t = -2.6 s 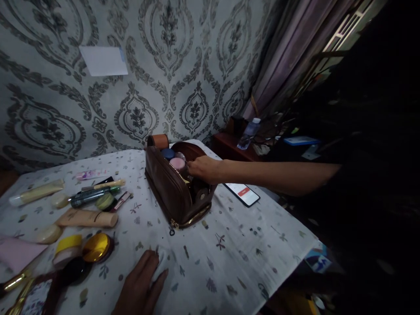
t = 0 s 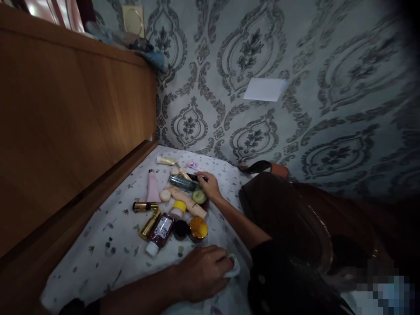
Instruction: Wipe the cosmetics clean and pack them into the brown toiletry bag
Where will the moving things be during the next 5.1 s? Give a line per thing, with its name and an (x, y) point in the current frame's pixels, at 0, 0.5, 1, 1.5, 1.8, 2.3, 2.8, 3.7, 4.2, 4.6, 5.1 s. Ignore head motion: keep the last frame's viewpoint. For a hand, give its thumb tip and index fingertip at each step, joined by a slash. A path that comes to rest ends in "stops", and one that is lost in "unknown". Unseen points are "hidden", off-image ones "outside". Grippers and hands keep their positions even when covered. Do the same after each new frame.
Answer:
dark red bottle with white cap: (161, 231) (161, 231) (161, 231) (161, 231) (161, 231) (161, 231) (156, 241) (136, 251) (177, 287) (178, 295) (178, 292)
white wipe: (232, 266) (232, 267) (230, 271) (230, 268) (229, 269) (228, 267) (225, 274) outside (161, 290) (164, 278) (160, 292)
slim cream cosmetic stick: (186, 175) (185, 175) (180, 174) (179, 175) stops
left hand: (228, 283)/(230, 271) (232, 283)/(225, 269) (229, 283)/(226, 269) (231, 284)/(228, 267) (226, 282)/(228, 267) (224, 280)/(227, 268) (226, 281)/(229, 263) outside (155, 311)/(164, 295) (172, 273)/(165, 273) (167, 257)/(165, 274)
right hand: (199, 177)/(194, 174) (186, 172)/(184, 168) (186, 178)/(183, 176) (185, 177)/(181, 176) (182, 181)/(181, 177) (174, 194)/(171, 191) (157, 241)/(145, 237) (128, 275)/(138, 250) outside/(168, 271) outside/(169, 280) outside/(173, 275)

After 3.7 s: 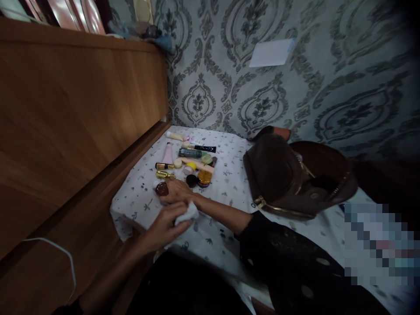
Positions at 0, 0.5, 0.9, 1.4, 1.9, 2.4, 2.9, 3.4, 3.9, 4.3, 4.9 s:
dark red bottle with white cap: (163, 189) (190, 202) (190, 204) (190, 204) (197, 197) (195, 202) (197, 196) (202, 197) (205, 195) (206, 196) (206, 199)
white wipe: (188, 213) (179, 190) (182, 194) (180, 197) (188, 206) (196, 189) (196, 185) (203, 189) (199, 207) (202, 202) (203, 209)
left hand: (192, 217)/(189, 223) (177, 197)/(181, 194) (186, 190)/(182, 194) (183, 179)/(182, 192) (191, 186)/(194, 185) (198, 190)/(196, 187) (196, 191)/(199, 188) (199, 197)/(206, 194) (190, 211)/(199, 214) (195, 204)/(202, 205) (193, 210)/(203, 216)
right hand: (160, 198)/(164, 188) (184, 212)/(184, 192) (185, 214)/(185, 195) (187, 215)/(187, 194) (193, 206)/(197, 186) (191, 208)/(192, 191) (194, 204)/(198, 183) (209, 191)/(202, 181) (217, 184)/(210, 179) (214, 185)/(209, 179) (214, 186)/(206, 179)

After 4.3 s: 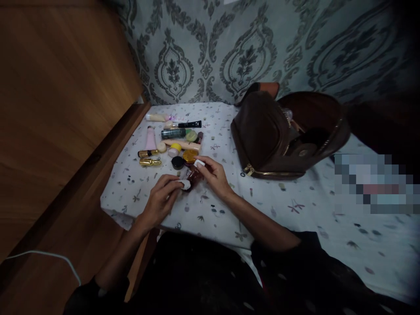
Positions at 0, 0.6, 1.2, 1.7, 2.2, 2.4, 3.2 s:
dark red bottle with white cap: (193, 176) (192, 180) (193, 186) (197, 183) (198, 180) (196, 181) (201, 185)
white wipe: (185, 185) (188, 191) (189, 173) (187, 195) (193, 191) (190, 200) (186, 187)
left hand: (178, 188)/(186, 187) (178, 194)/(189, 197) (181, 178)/(188, 177) (178, 199)/(187, 201) (185, 196)/(195, 197) (181, 204)/(191, 207) (182, 192)/(188, 190)
right hand: (196, 164)/(192, 158) (195, 165)/(189, 159) (194, 169)/(187, 164) (193, 169)/(191, 162) (197, 168)/(190, 160) (196, 166)/(193, 156) (206, 173)/(200, 165)

